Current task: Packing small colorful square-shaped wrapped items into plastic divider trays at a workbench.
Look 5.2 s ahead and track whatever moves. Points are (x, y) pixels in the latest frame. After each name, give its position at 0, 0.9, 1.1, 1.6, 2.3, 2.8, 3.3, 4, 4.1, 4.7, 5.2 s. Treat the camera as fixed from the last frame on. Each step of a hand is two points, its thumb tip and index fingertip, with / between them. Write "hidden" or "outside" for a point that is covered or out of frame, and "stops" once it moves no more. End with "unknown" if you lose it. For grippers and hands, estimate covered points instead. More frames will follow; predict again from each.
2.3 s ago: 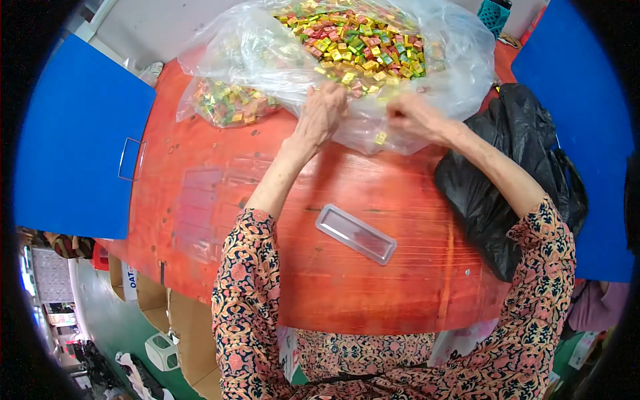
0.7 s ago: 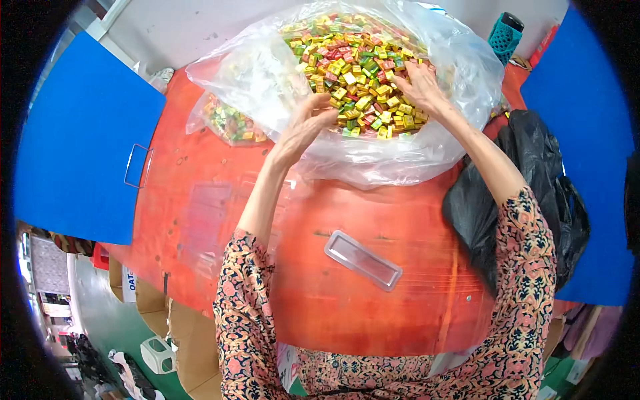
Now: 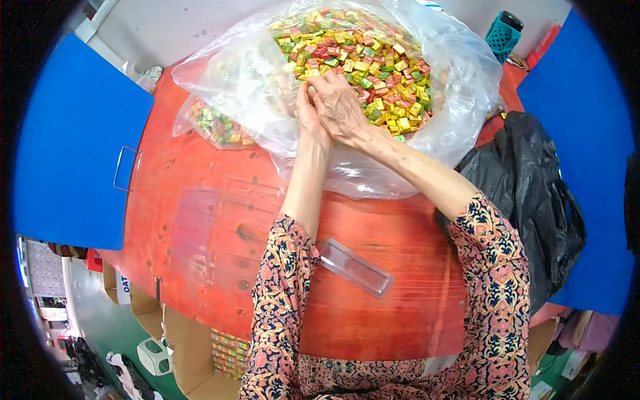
handful of wrapped candies: (320, 88) (305, 157) (303, 185) (297, 241) (307, 252) (312, 256) (309, 259) (309, 259) (309, 259) (304, 258) (299, 258)
yellow wrapped candy: hidden hidden hidden hidden (275, 236) (256, 177) (248, 182) stops
left hand: (304, 82)/(321, 77) (274, 137)/(304, 131) (274, 166)/(301, 161) (267, 221)/(295, 216) (280, 238)/(305, 230) (287, 240)/(315, 236) (286, 243)/(312, 239) (280, 242)/(309, 234) (278, 243)/(308, 232) (276, 243)/(305, 233) (276, 245)/(297, 229)
right hand: (316, 90)/(315, 83) (348, 93)/(348, 94) (310, 133)/(317, 140) (301, 223)/(305, 221) (299, 222)/(302, 217) (269, 162)/(270, 155) (259, 166)/(254, 158) (288, 244)/(287, 235) (297, 252)/(294, 240) (289, 198)/(295, 205) (303, 273)/(298, 264)

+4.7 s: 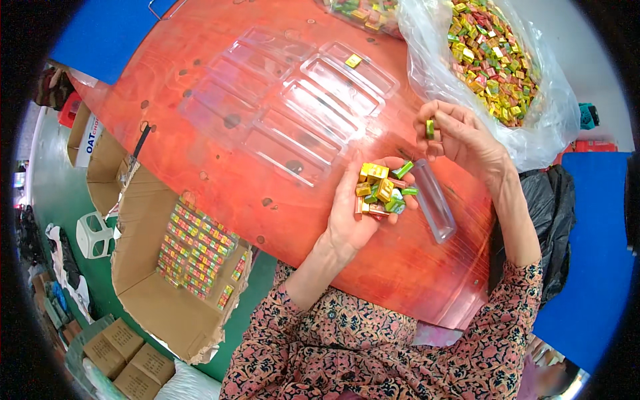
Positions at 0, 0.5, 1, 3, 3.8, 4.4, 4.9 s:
red wrapped candy: hidden hidden hidden (379, 82) (367, 77) (355, 68) (358, 68)
green wrapped candy: (430, 129) hidden hidden hidden hidden hidden (406, 104)
left hand: (352, 153)/(399, 160) (348, 155)/(390, 150) (358, 157)/(398, 150) unknown
right hand: (435, 117)/(425, 126) (400, 212)/(400, 198) (391, 217)/(389, 202) (408, 120)/(401, 115) (378, 78)/(377, 67) (366, 64)/(363, 55) (386, 82)/(382, 101)

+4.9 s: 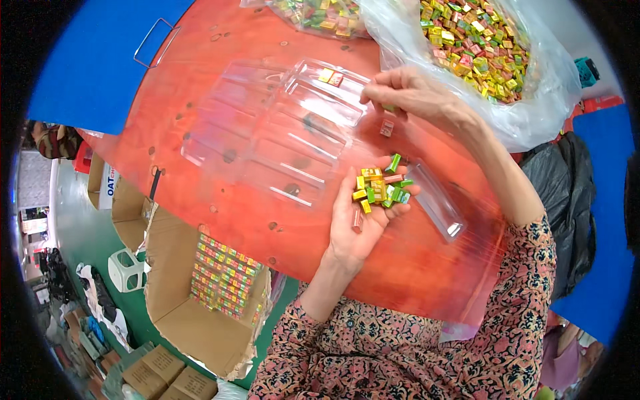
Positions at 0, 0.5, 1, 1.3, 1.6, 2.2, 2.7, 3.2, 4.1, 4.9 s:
green wrapped candy: (390, 107) (417, 136) (406, 113) hidden hidden hidden hidden hidden (311, 76) (322, 76)
right hand: (364, 90)/(368, 108) (396, 124)/(398, 138) (385, 100)/(384, 110) (392, 127)/(393, 132) (446, 52)/(443, 55) (444, 47)/(444, 43) (318, 68)/(315, 67) (320, 63)/(320, 63) (313, 67)/(307, 58) (324, 69)/(311, 67)

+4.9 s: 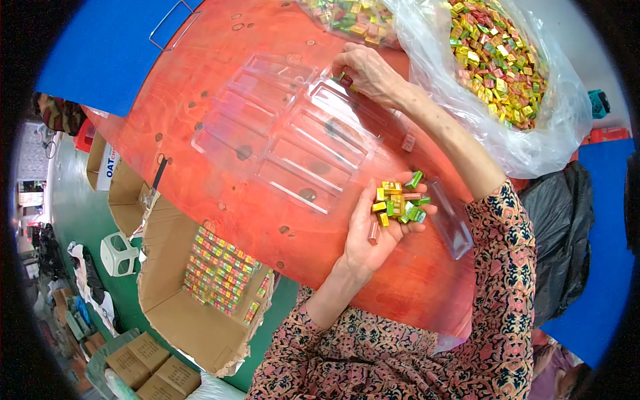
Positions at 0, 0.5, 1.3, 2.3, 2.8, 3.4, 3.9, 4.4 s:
pink wrapped candy: (408, 143) (408, 143) (408, 143) (353, 97) (327, 79) (338, 75) stops
right hand: (347, 72)/(334, 67) (350, 74)/(332, 70) (359, 65)/(350, 58) (387, 109)/(391, 102) (333, 75)/(340, 67) (369, 78)/(373, 76) (406, 169)/(404, 171) (411, 161)/(400, 151)

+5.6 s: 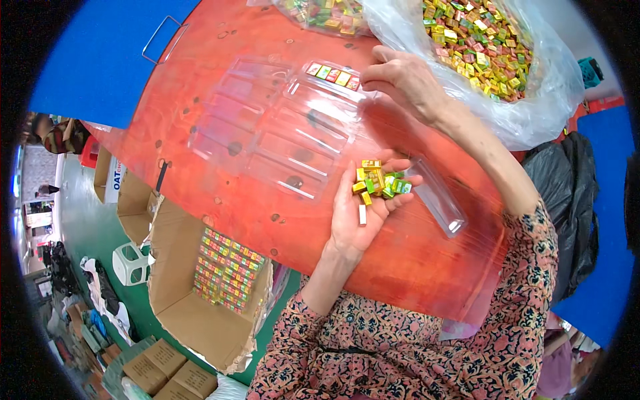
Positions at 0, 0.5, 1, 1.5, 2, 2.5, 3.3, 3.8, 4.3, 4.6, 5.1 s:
green wrapped candy: hidden hidden hidden hidden (387, 85) (382, 78) hidden hidden (360, 88) stops
right hand: (372, 94)/(367, 87) (371, 88)/(374, 83) (377, 66)/(374, 79) (368, 84)/(368, 80) (384, 57)/(371, 67) (381, 76)/(379, 72) (363, 82)/(356, 75) (363, 76)/(361, 69) (361, 80)/(364, 74) (360, 83)/(367, 77) (387, 99)/(390, 102)

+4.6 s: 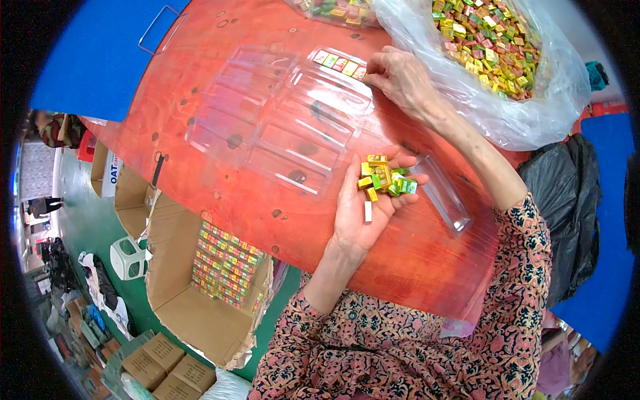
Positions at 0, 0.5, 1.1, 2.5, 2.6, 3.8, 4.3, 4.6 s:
handful of wrapped candies: (385, 177) (384, 177) (372, 176) (358, 178) (354, 180) (372, 190) (367, 190) (358, 195)
pink wrapped candy: (368, 211) (364, 210) (359, 207) hidden hidden (315, 85) stops
left hand: (353, 155)/(397, 147) (352, 153)/(396, 145) (349, 159)/(380, 146) (349, 169)/(384, 150) (347, 173)/(385, 151) (343, 165)/(384, 153) (338, 167)/(378, 156) (332, 169)/(372, 163)
right hand: (369, 73)/(376, 68) (398, 92)/(402, 95) (399, 171)/(391, 158) (375, 232)/(373, 221) (374, 229)/(370, 222) (330, 75)/(331, 71) (475, 39)/(486, 27) (452, 45)/(454, 34)

